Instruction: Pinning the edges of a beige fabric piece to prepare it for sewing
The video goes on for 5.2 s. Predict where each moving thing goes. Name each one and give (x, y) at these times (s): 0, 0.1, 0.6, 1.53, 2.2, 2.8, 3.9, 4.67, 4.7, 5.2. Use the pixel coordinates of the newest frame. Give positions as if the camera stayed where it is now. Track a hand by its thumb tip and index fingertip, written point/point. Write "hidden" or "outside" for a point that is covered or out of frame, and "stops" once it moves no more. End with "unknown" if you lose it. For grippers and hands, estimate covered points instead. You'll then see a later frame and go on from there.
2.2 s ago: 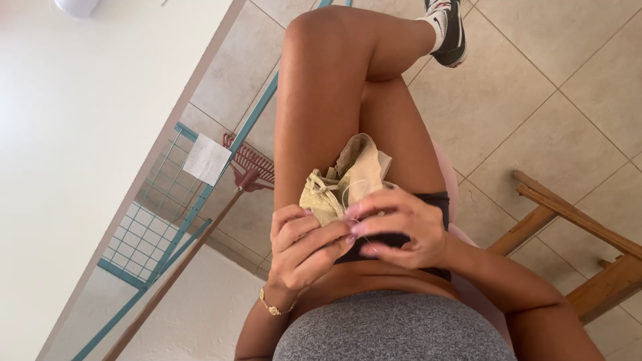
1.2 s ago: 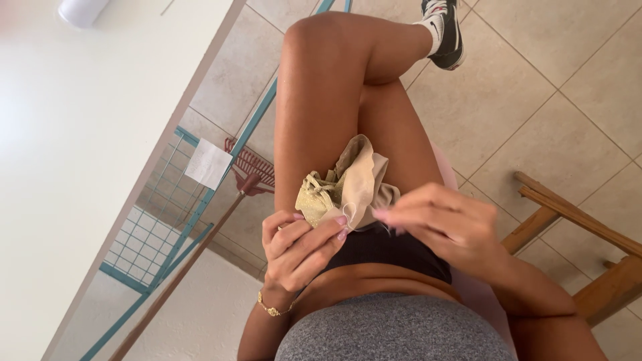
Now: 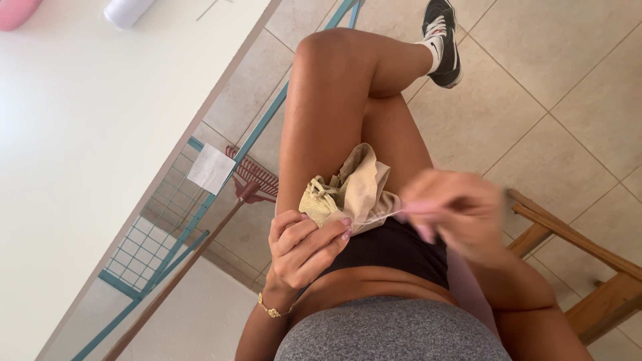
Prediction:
beige fabric piece: (350, 195) (350, 193) (350, 193) (360, 192) (359, 182) (359, 188) (360, 184) (350, 198) (346, 200) (339, 206)
needle with white thread: (403, 210) (492, 215) (451, 149) (395, 58) (351, 130) (314, 192) (322, 186) (273, 201) (258, 215) hidden
small metal thread snips: hidden hidden hidden hidden hidden outside (364, 231) (409, 128) (412, 86) outside
left hand: (340, 238)/(343, 241) (343, 228)/(336, 242) (340, 232)/(337, 242) (344, 229)/(347, 229) (333, 231)/(340, 213) (320, 235)/(320, 210) (322, 228)/(323, 203) (279, 262)/(271, 222) (268, 274)/(260, 235) unknown
right hand: (425, 219)/(421, 216) (482, 222)/(498, 221) outside (407, 23)/(419, 23) outside (347, 124)/(343, 121) (371, 251)/(367, 242) (404, 126)/(378, 82) (408, 87)/(398, 34) outside

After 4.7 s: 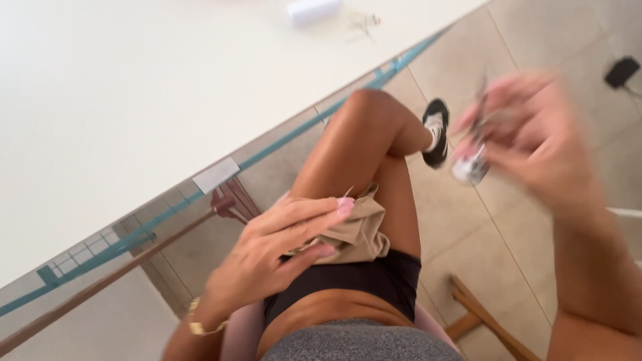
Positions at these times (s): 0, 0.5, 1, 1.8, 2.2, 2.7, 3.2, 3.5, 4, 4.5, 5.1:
beige fabric piece: (353, 229) (345, 232) (345, 232) (370, 241) (369, 252) (357, 264) (357, 290) (357, 309) (353, 282) (356, 264) (355, 259)
needle with white thread: (347, 195) outside hidden hidden hidden hidden hidden hidden hidden hidden hidden
small metal thread snips: (475, 142) outside hidden hidden hidden hidden hidden hidden hidden hidden hidden
right hand: (470, 142)/(478, 107) outside (427, 87)/(420, 79) (393, 277)/(394, 281) (346, 293)/(357, 265) (338, 327)/(333, 326) (343, 355)/(338, 354) outside (335, 344)/(329, 342) (361, 283)/(355, 275) (368, 267)/(361, 258)

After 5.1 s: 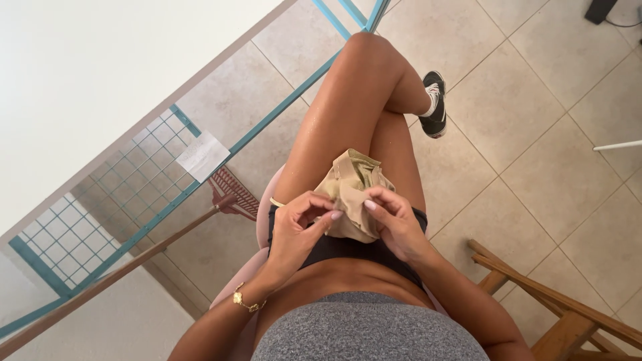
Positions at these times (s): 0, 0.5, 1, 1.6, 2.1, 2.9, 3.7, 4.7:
beige fabric piece: (351, 196) (352, 194) (350, 188) (353, 188) (356, 187) (348, 182) (349, 147) (345, 138)
left hand: (342, 214)/(337, 210) (349, 212)/(346, 198) (355, 213)/(343, 214) (339, 203)/(329, 191) (351, 203)/(342, 200) (231, 148)/(234, 156) (240, 108)/(240, 110) (236, 112)/(234, 115)
right hand: (366, 203)/(359, 196) (365, 197)/(368, 190) (361, 199)/(369, 195) (355, 197)/(367, 192) (344, 202)/(355, 193) (396, 193)/(395, 190) (414, 153)/(439, 140) (400, 123)/(400, 109)

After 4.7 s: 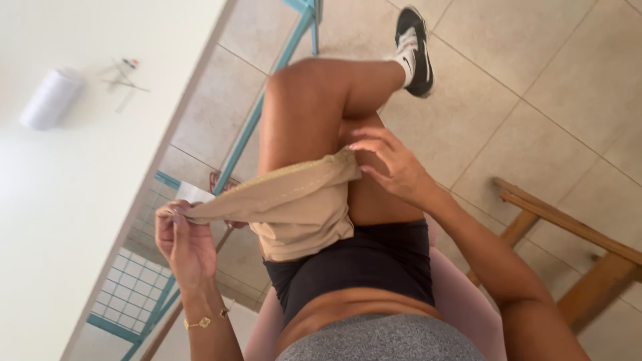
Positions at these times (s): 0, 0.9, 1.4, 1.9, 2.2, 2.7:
beige fabric piece: (299, 204) (291, 204) (293, 202) (291, 209) (291, 209) (307, 218)
left hand: (176, 216)/(176, 217) (170, 208)/(172, 208) (175, 210)/(176, 208) (177, 216)/(177, 216) (178, 219)/(178, 219) (215, 289)/(224, 290)
right hand: (357, 165)/(352, 150) (347, 189)/(348, 186) (345, 174)/(351, 163) (354, 190)/(355, 191) (346, 177)/(344, 176) (396, 153)/(405, 166)

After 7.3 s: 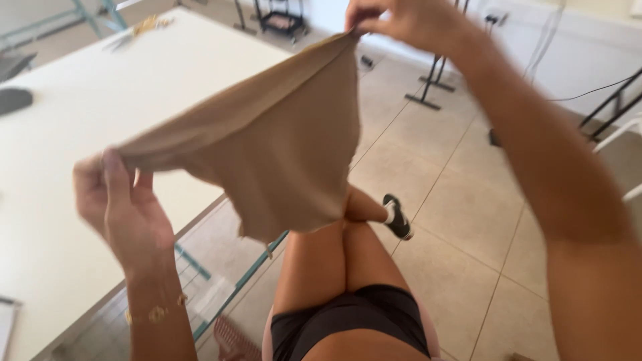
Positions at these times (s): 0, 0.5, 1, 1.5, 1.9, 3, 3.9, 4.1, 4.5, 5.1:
beige fabric piece: (276, 140) (311, 235) (326, 236) (334, 227) (331, 223) (323, 217) (324, 231) (319, 223) stops
left hand: (112, 160)/(117, 180) (374, 286)/(374, 289) (390, 280)/(391, 279) (350, 199)/(336, 185) (346, 183)/(346, 180) (298, 196)/(286, 171) (294, 212)/(285, 193) (294, 209)/(285, 190) (304, 207)/(298, 205) (301, 203)/(300, 199)
right hand: (343, 43)/(340, 41) (328, 174)/(325, 173) (348, 173)/(345, 172) (347, 173)/(344, 174) (344, 198)/(344, 189) (337, 215)/(335, 214) (307, 211)/(307, 204) (295, 208)/(295, 202) (307, 207)/(310, 205) (306, 204)/(307, 205)

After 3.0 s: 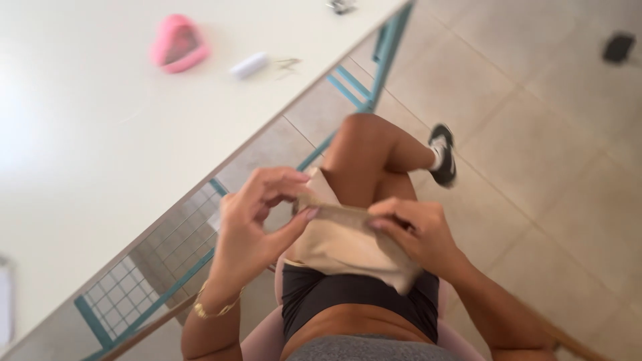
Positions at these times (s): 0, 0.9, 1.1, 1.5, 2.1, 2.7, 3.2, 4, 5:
beige fabric piece: (351, 239) (350, 202) (345, 195) (346, 197) (344, 198) (345, 197) (344, 194) (349, 200) (337, 201)
sewing pin: (286, 76) (286, 76) (286, 76) (286, 76) (286, 76) (286, 76) (286, 76) (286, 76) (306, 151)
left hand: (319, 212)/(304, 173) (317, 165)/(308, 141) (317, 164)/(308, 139) (330, 165)/(323, 162) (327, 163)/(325, 158) (335, 158)/(329, 157) (320, 155)/(317, 154) (315, 156)/(315, 158) (311, 157)/(310, 158)
right hand: (371, 221)/(368, 219) (333, 169)/(335, 157) (319, 163)/(320, 155) (335, 163)/(339, 159) (333, 161)/(335, 161) (329, 158)/(334, 155) (323, 157)/(325, 144) (299, 106)/(298, 86) (309, 151)/(309, 150)

